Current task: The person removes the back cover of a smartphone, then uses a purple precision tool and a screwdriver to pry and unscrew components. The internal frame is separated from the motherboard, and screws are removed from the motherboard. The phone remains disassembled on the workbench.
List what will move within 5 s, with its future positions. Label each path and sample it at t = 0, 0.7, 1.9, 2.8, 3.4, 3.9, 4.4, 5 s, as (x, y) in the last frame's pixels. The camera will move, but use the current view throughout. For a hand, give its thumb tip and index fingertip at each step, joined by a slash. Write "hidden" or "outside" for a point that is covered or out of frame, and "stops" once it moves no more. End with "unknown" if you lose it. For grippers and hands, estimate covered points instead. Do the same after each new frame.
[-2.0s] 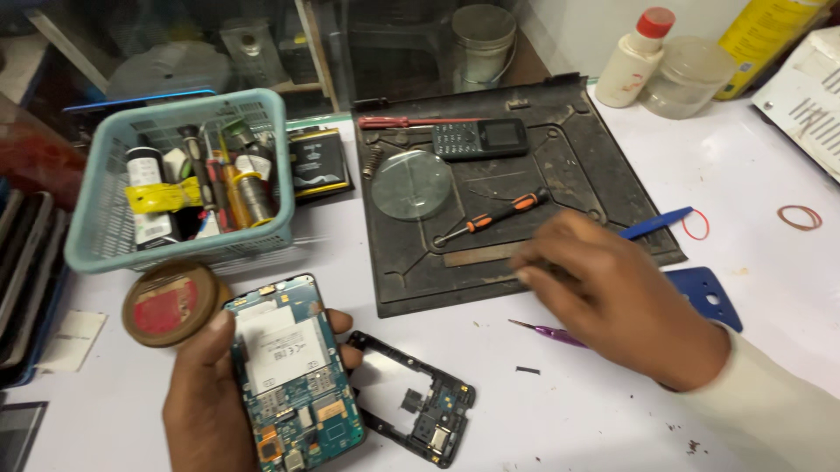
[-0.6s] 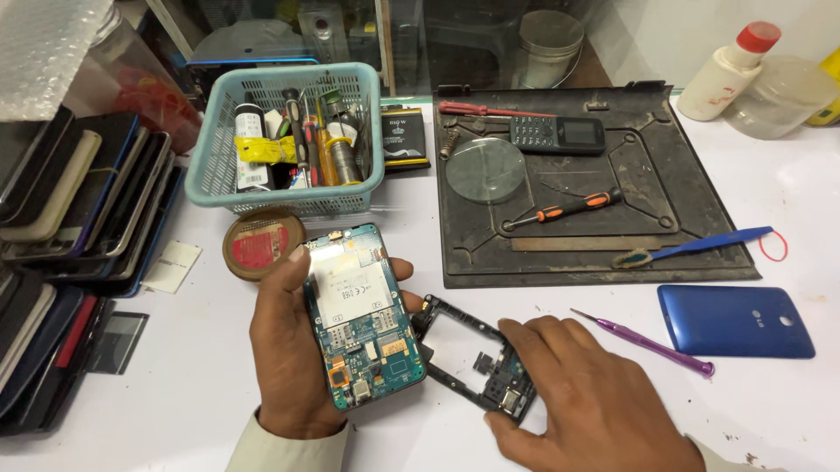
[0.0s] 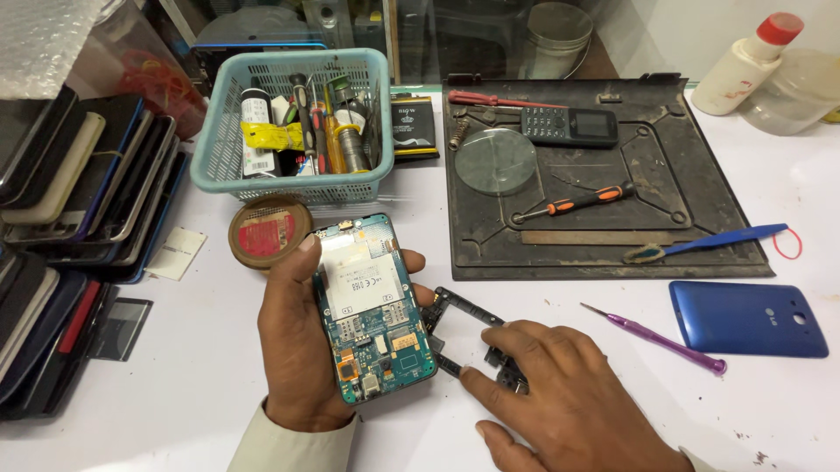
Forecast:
opened smartphone with exposed green motherboard: (373, 308) (373, 308) (377, 314) (418, 321) (548, 369) (584, 384) (600, 407) (585, 380)
black plastic phone inner frame: (475, 338) (487, 344) (678, 143) (659, 173) stops
left hand: (305, 241)/(379, 232) (308, 241)/(384, 230) (326, 249)/(397, 243) (381, 266)/(434, 263) (509, 359)/(528, 344) (544, 442)/(545, 388) (539, 451)/(549, 405) (519, 416)/(513, 366)
right hand: (488, 437)/(469, 375) (507, 411)/(519, 314) (677, 186)/(743, 126) (628, 260)/(663, 212) (592, 400)/(570, 375) (623, 422)/(612, 402) (660, 397)/(642, 374) (647, 423)/(656, 357)

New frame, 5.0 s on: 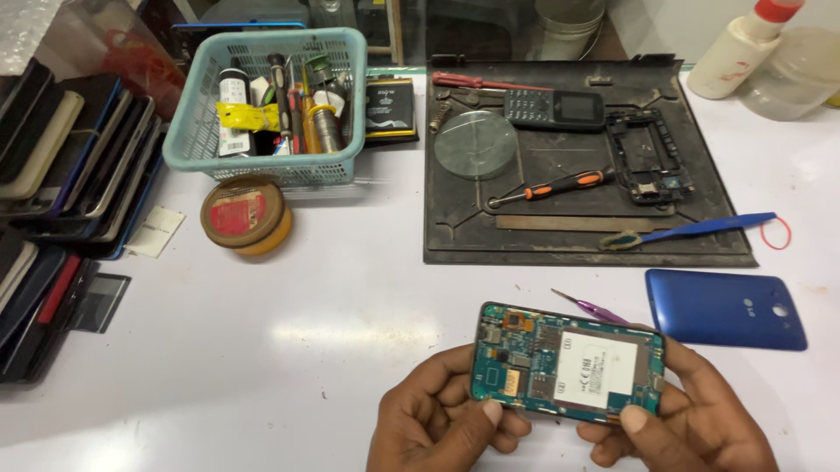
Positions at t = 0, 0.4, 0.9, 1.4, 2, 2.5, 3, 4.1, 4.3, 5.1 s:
opened smartphone with exposed green motherboard: (567, 364) (586, 377) (590, 385) (588, 407) (595, 436) (579, 418) (498, 359) (527, 375) (529, 376) (543, 428)
black and orange screwdriver: (555, 186) (555, 186) (555, 186) (555, 186) (555, 186) (555, 186) (555, 186) (663, 266) (715, 257) (647, 389)
left hand: (493, 396)/(493, 349) (502, 404)/(505, 352) (501, 409)/(503, 357) (491, 391)/(501, 332) (520, 390)/(517, 380) (485, 394)/(503, 344) (422, 365)/(422, 322) (442, 372)/(458, 329) (442, 373)/(457, 328) (477, 396)/(500, 361)
right hand: (630, 410)/(644, 345) (658, 410)/(667, 373) (655, 425)/(664, 384) (664, 431)/(678, 395) (656, 435)/(660, 402) (653, 426)/(651, 398) (647, 318)/(646, 291) (668, 230)/(657, 209) (692, 234)/(663, 202) (600, 391)/(593, 373)

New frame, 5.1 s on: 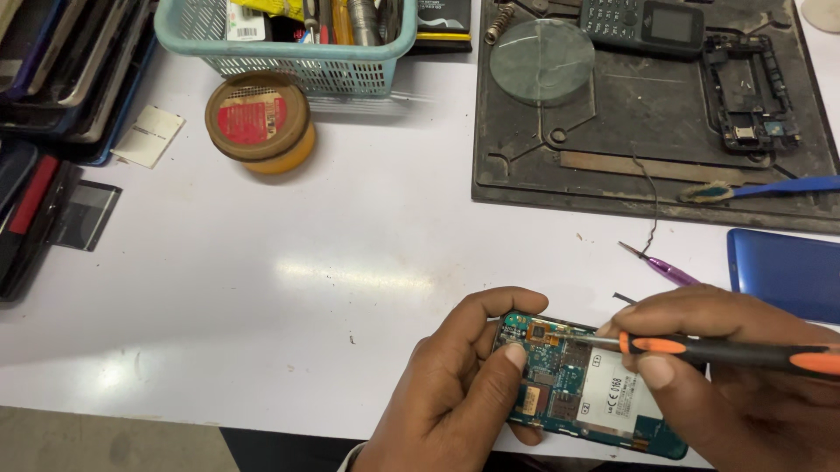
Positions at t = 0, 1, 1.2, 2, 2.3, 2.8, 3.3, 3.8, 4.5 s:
right hand: (650, 350)/(639, 330) (639, 353)/(632, 337) (633, 344)/(630, 332) (639, 353)/(634, 339) (641, 354)/(632, 343) (645, 351)/(640, 338) (641, 345)/(634, 328) stops

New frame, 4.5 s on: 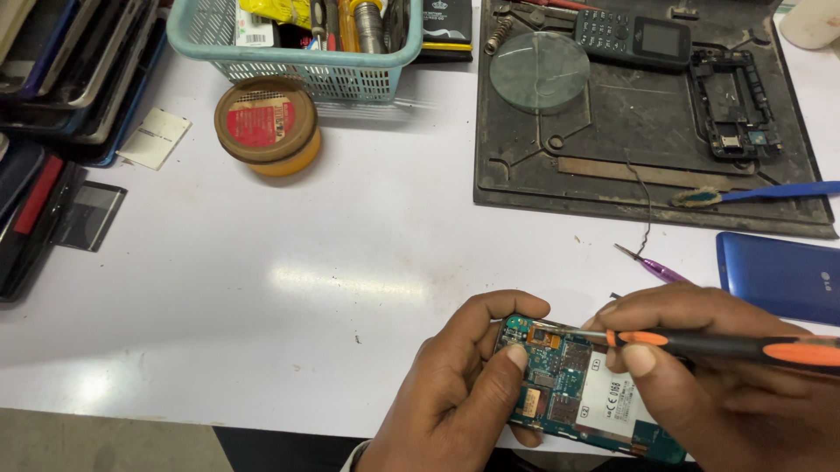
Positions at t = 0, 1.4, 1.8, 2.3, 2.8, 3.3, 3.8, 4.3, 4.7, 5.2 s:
opened smartphone with exposed green motherboard: (589, 387) (604, 384) (597, 380) (591, 377) (593, 377) (592, 379) (594, 379) (593, 378) (597, 372) (579, 349)
black and orange screwdriver: (698, 345) (790, 326) (791, 338) (711, 373) (713, 372) (707, 373) (718, 360) (713, 359) (776, 333) (701, 428)
left hand: (514, 347)/(540, 316) (499, 343)/(526, 307) (496, 338)/(519, 303) (496, 332)/(519, 301) (498, 332)/(523, 304) (501, 336)/(524, 305) (500, 337)/(523, 305) (497, 335)/(523, 307) (495, 331)/(520, 301) (512, 350)/(515, 290)
right hand: (632, 345)/(623, 333) (822, 330)/(779, 308) (816, 345)/(775, 319) (656, 370)/(638, 342) (649, 361)/(629, 337) (646, 362)/(629, 337) (654, 349)/(642, 333) (644, 353)/(639, 333) (732, 347)/(724, 323) (648, 394)/(658, 374)

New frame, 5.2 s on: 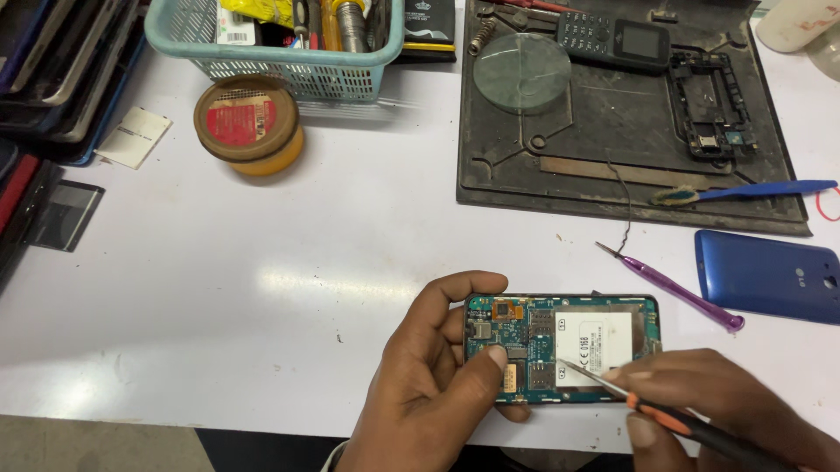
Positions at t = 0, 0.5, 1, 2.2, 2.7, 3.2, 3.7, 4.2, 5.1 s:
black and orange screwdriver: (682, 425) (683, 423) (659, 432) (607, 438) (609, 440) (604, 435) (605, 438) (608, 441) (599, 433)
right hand: (632, 392)/(641, 372) (618, 386)/(628, 374) (615, 410)/(604, 372) (579, 428)/(597, 414) (581, 428)/(596, 411) (576, 429)/(593, 412) (579, 433)/(594, 413) (583, 430)/(597, 409) (575, 432)/(589, 406)

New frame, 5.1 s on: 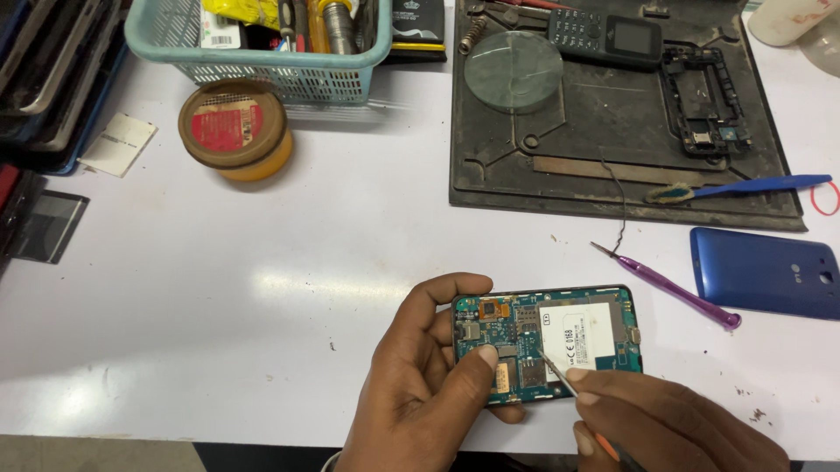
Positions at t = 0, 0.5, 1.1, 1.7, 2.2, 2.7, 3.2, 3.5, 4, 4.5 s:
black and orange screwdriver: (596, 433) (582, 437) (581, 438) (577, 434) (576, 428) (584, 438) stops
right hand: (572, 432)/(585, 406) (557, 433)/(575, 410) (559, 438)/(577, 412) (558, 425)/(567, 404) (554, 422)/(568, 396) (562, 433)/(577, 407) (561, 428)/(570, 404) (562, 430)/(577, 401) (562, 434)/(574, 408) (564, 437)/(578, 406)

